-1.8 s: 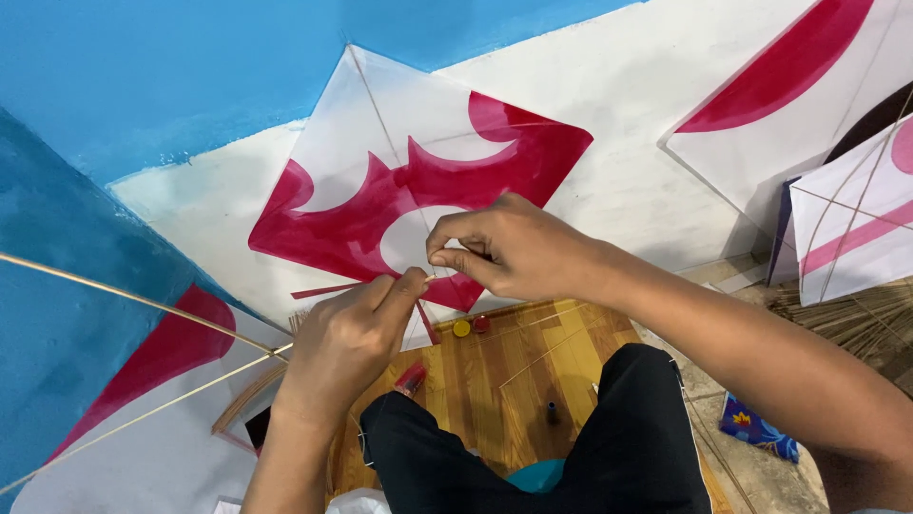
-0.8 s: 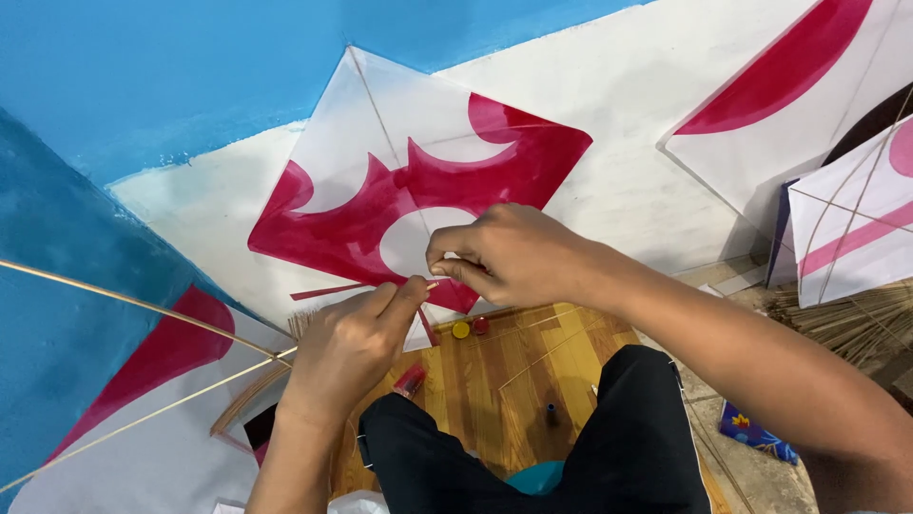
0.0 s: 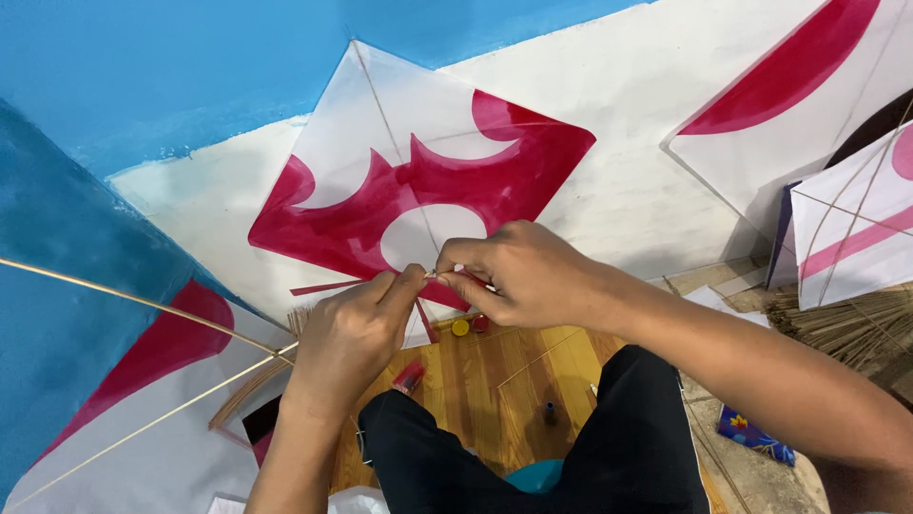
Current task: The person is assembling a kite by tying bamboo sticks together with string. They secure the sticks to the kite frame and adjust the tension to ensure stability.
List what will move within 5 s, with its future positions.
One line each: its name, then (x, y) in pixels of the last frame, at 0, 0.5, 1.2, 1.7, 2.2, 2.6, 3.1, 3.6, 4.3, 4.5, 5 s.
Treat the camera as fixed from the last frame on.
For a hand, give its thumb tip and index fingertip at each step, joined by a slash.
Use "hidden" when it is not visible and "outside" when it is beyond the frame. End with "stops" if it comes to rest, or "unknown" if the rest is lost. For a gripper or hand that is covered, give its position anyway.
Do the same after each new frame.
crossed bamboo kite frame: (277, 354) (276, 351) (285, 343) (278, 347) (277, 351) (277, 354) (278, 354) (270, 368) (274, 372) (273, 372) (345, 443)
thin kite string: (434, 274) (436, 275) (441, 267) (439, 263) (434, 263) (431, 272) (439, 273) (434, 287) (449, 300) (448, 296) (442, 287)
left hand: (402, 291)/(420, 283) (403, 297)/(421, 285) (409, 296)/(430, 279) (407, 295)/(428, 279) (402, 295)/(422, 277) (399, 291)/(419, 273) (404, 305)/(427, 285) (391, 299)/(416, 286) (393, 316)/(427, 295) (402, 319)/(430, 290) (418, 318)/(429, 293)
right hand: (454, 277)/(451, 285) (450, 267)/(446, 276) (457, 255)/(449, 268) (448, 249)/(442, 261) (449, 252)/(436, 261) (448, 274)/(435, 282) (450, 266)/(440, 276) (450, 293)/(440, 302) (463, 311)/(473, 321) (464, 304)/(468, 312) (456, 283)/(456, 293)

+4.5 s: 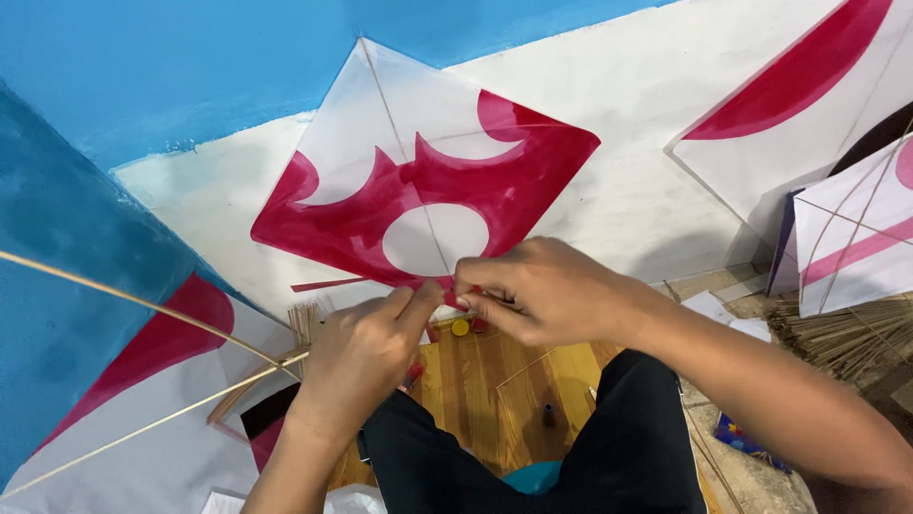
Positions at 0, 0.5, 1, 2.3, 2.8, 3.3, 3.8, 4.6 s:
crossed bamboo kite frame: (278, 366) (348, 437) (372, 372) (374, 305) (344, 263) (337, 238) (311, 241) (239, 273)
thin kite string: (454, 294) (448, 285) (418, 237) hidden hidden (337, 149) (307, 146) (326, 149)
left hand: (407, 316)/(435, 288) (423, 315)/(434, 291) (362, 257)/(390, 281) (257, 239)/(317, 219) (268, 228)/(255, 191) (349, 307)/(329, 304) (297, 219)/(337, 235) (208, 253)/(250, 273)
right hand: (469, 302)/(474, 310) (462, 281)/(461, 291) (471, 224)/(453, 231) (423, 268)/(407, 266) (406, 247)/(392, 249) (403, 232)/(390, 226) (390, 220)/(381, 225) (515, 162)/(494, 168)

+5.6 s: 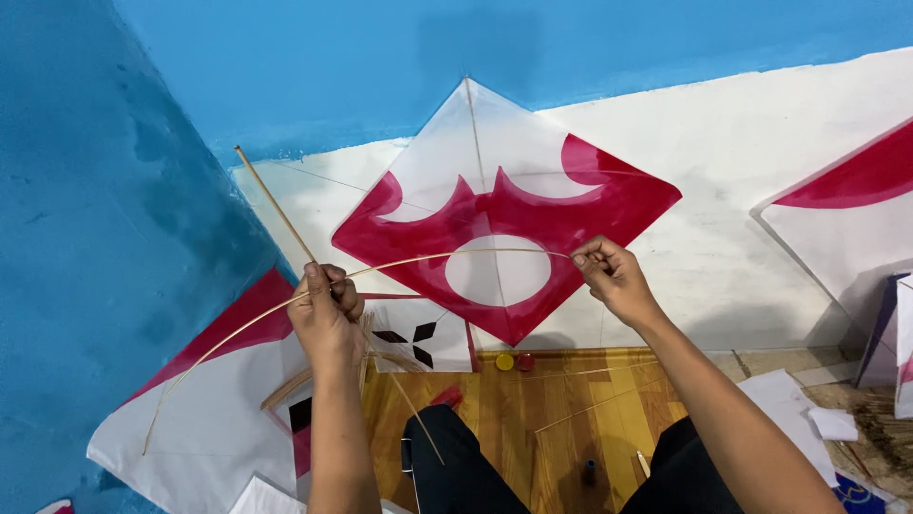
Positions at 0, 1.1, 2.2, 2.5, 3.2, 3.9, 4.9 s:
crossed bamboo kite frame: (325, 284) (327, 283) (290, 293) (260, 343) (287, 282) (274, 302) (268, 315)
thin kite string: (407, 203) (403, 202) hidden hidden (544, 274) (539, 284) (541, 290)
left hand: (307, 264)/(339, 280) (307, 264)/(342, 273) (381, 347)/(367, 360) (527, 282)/(516, 260) (516, 266)/(513, 251) (507, 269)/(507, 261) (509, 275)/(509, 265)
right hand: (577, 259)/(572, 256) (577, 260)/(571, 252) (563, 266)/(555, 258) (555, 272)/(546, 271) (553, 272)/(546, 268) (546, 288)/(541, 287) (549, 296)/(544, 295)

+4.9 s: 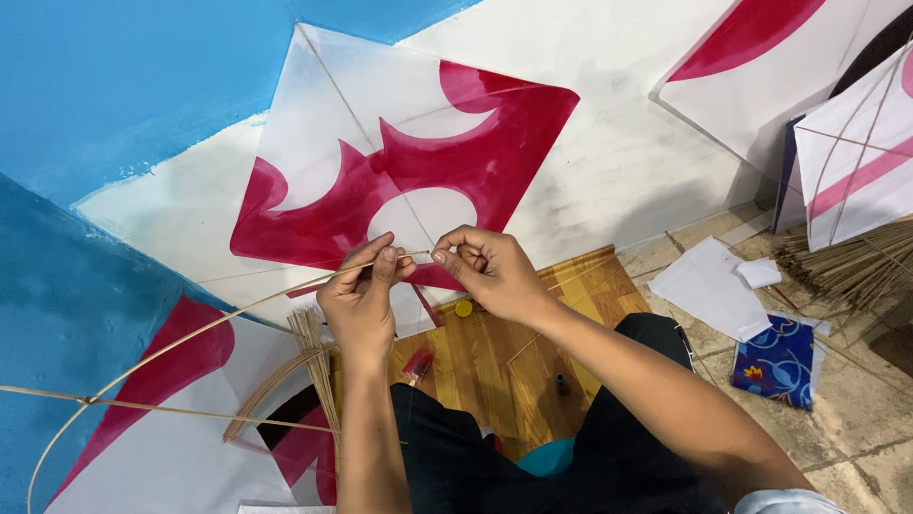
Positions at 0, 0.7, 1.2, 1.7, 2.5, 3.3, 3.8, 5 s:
crossed bamboo kite frame: (88, 400) (80, 402) (81, 397) (72, 429) (76, 405) (58, 458) (62, 426) (62, 434)
thin kite string: (431, 254) (421, 256) (417, 247) (408, 264) (416, 251) (409, 251) (409, 254) (408, 265)
left hand: (392, 249)/(390, 236) (375, 253)/(371, 235) (375, 255)/(372, 237) (371, 256)/(370, 239) (378, 264)/(376, 244) (351, 264)/(362, 245) (349, 266)/(358, 248) (355, 278)/(367, 255)
right hand: (442, 258)/(436, 258) (432, 259)/(427, 260) (426, 245)/(420, 245) (413, 270)/(410, 272) (423, 246)/(417, 252) (424, 251)/(413, 252) (422, 253)/(412, 256) (420, 265)/(411, 267)

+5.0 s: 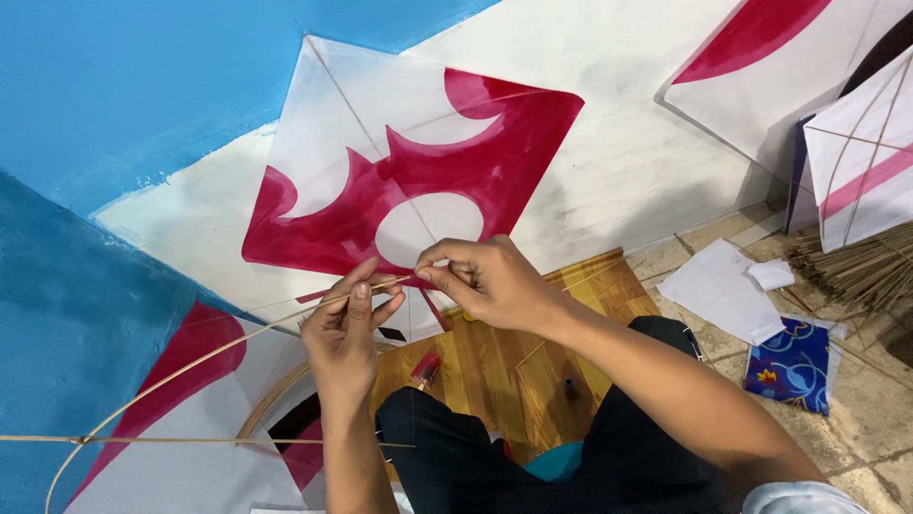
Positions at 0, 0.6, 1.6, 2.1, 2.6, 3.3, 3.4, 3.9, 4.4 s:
crossed bamboo kite frame: (83, 440) (81, 434) (76, 440) (77, 441) (76, 440) (75, 423) (85, 425) (61, 459) (97, 465)
thin kite string: (415, 273) (410, 285) (405, 280) (405, 275) (407, 273) (398, 274) (398, 282) (398, 282) (402, 297)
left hand: (363, 286)/(375, 263) (358, 289)/(368, 266) (359, 282)/(371, 261) (358, 280)/(372, 261) (361, 283)/(375, 264) (346, 284)/(361, 261) (343, 285)/(358, 261) (350, 300)/(370, 286) (354, 301)/(368, 276)
right hand: (426, 273)/(418, 275) (417, 291)/(407, 292) (416, 288)/(419, 298) (416, 279)/(417, 288) (417, 274)/(410, 280) (403, 267)/(403, 279) (406, 285)/(406, 295) (404, 282)/(397, 282) (411, 305)/(400, 304)

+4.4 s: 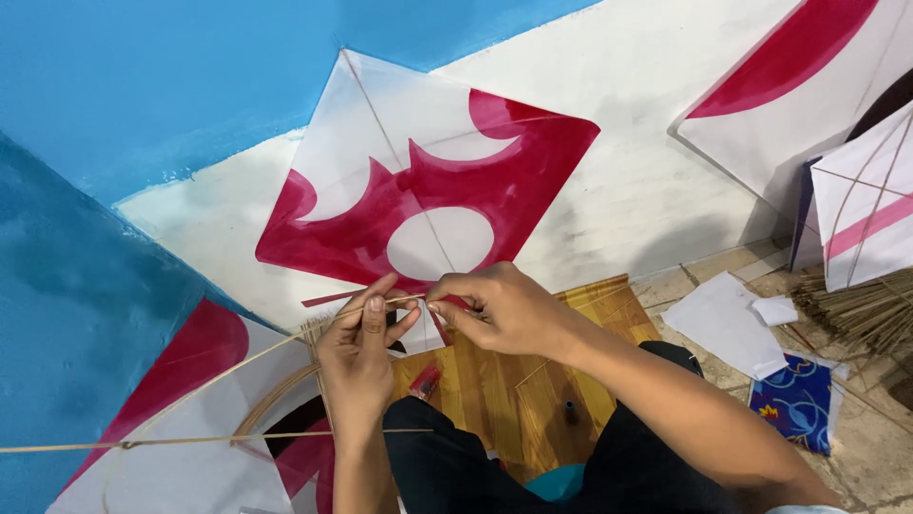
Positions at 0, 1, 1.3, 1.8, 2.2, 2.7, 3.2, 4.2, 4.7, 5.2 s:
crossed bamboo kite frame: (126, 444) (89, 459) (96, 493) (94, 499) (81, 471) (102, 436) (109, 433) (92, 458) (90, 463) (86, 474)
thin kite string: (427, 301) (434, 300) (432, 298) (435, 288) (444, 299) (448, 308) (448, 307) (424, 318) (421, 321) (420, 327)
left hand: (380, 302)/(393, 279) (382, 308)/(398, 285) (384, 302)/(394, 278) (389, 307)/(399, 282) (398, 310)/(411, 279) (455, 322)/(441, 307) (436, 338)/(434, 322) (412, 341)/(409, 318) stops
right hand: (435, 310)/(424, 309) (440, 301)/(437, 309) (437, 305)/(432, 310) (451, 296)/(436, 285) (451, 302)/(442, 308) (453, 311)/(450, 324) (453, 306)/(454, 314) (438, 317)/(445, 300) (433, 324)/(423, 315) (427, 336)/(416, 320)

